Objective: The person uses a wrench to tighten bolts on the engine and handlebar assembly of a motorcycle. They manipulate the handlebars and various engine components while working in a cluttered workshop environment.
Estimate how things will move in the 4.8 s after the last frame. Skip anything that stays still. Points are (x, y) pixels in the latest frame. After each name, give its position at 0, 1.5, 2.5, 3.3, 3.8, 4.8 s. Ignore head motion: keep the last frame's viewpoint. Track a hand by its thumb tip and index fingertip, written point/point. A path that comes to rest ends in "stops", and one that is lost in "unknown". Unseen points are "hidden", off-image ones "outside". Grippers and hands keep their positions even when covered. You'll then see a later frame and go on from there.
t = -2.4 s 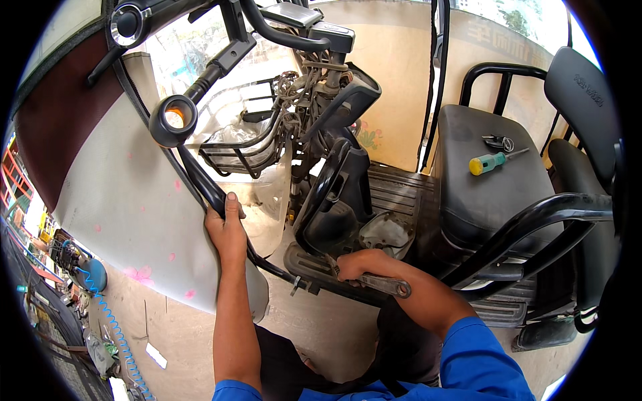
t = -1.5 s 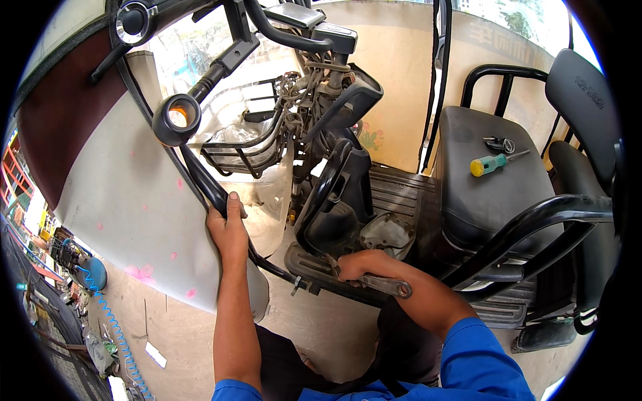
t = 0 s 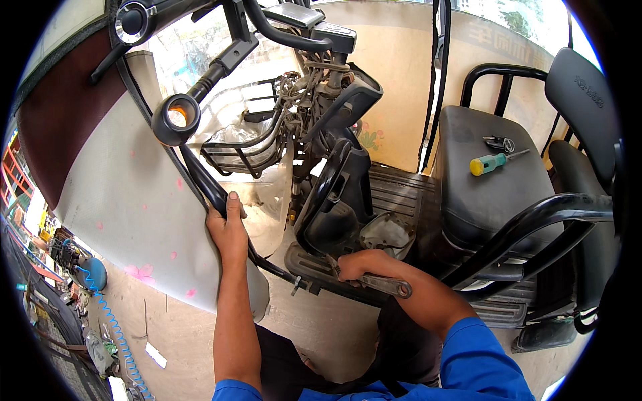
adjustable wrench: (373, 282) (375, 285) (377, 303) (337, 329) (324, 335) (326, 310)
left hand: (232, 193)/(238, 208) (240, 193)/(243, 206) (249, 191)/(247, 195) (236, 196)/(240, 210) (230, 197)/(233, 208) (226, 196)/(228, 205)
right hand: (341, 279)/(356, 283) (343, 281)/(354, 285) (344, 288)/(356, 288) (314, 331)/(319, 333) (322, 338)/(319, 336) (323, 281)/(323, 277)

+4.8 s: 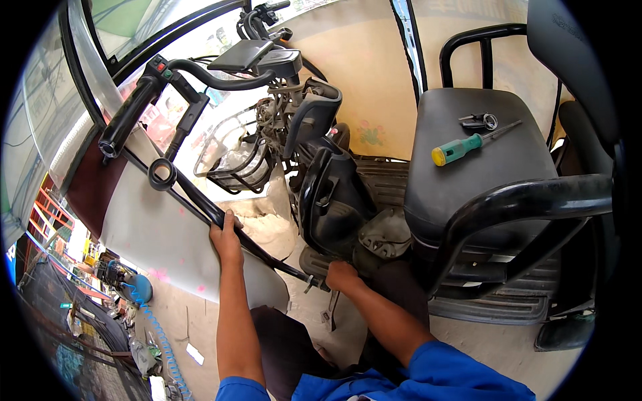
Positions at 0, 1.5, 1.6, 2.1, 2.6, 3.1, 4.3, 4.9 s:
black plastic steering column cover: (315, 114) (319, 123) (319, 124) (316, 127) (318, 123) (317, 120) (326, 118) (325, 124)
left hand: (229, 211)/(232, 218) (246, 207)/(247, 211) (247, 207)/(248, 211) (245, 208)/(244, 211) (244, 208)/(243, 211) (243, 210)/(242, 214) stops
right hand: (331, 279)/(332, 275) (324, 92)/(347, 102) (325, 92)/(347, 104) (323, 93)/(344, 103) (324, 91)/(348, 102) (313, 84)/(334, 91) (325, 86)/(330, 81) (335, 98)/(330, 91)

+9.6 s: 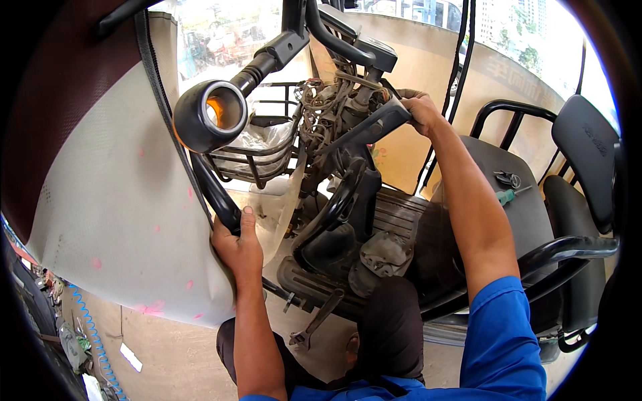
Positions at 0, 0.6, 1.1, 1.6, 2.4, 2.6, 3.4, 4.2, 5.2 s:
right hand: (396, 105)/(390, 98) (396, 106)/(390, 100) (397, 111)/(391, 106) (397, 112)/(390, 106) (398, 114)/(391, 109) (398, 115)/(391, 109) (399, 118)/(391, 111) (395, 108)/(388, 101) (395, 98)/(390, 90)

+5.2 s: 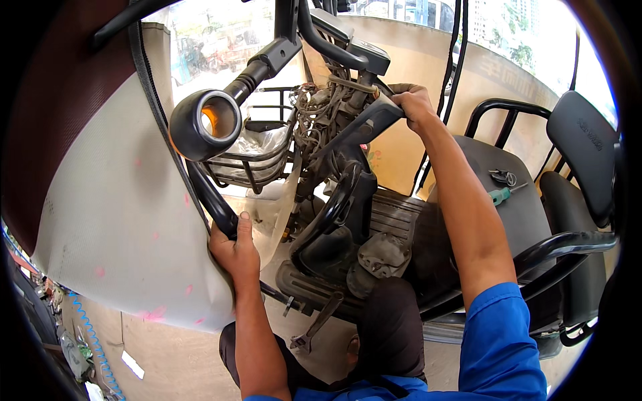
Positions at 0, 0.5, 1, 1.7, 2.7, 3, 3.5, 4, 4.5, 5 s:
black plastic steering column cover: (368, 123) (373, 131) (374, 137) (366, 129) (370, 135) (368, 131) (371, 130) (372, 136) (370, 139) (369, 140)
right hand: (389, 100)/(385, 92) (395, 113)/(388, 105) (396, 118)/(389, 115) (386, 107)/(380, 103) (389, 115)/(383, 112) (387, 110)/(382, 105) (392, 110)/(385, 103) (394, 122)/(387, 116) stops

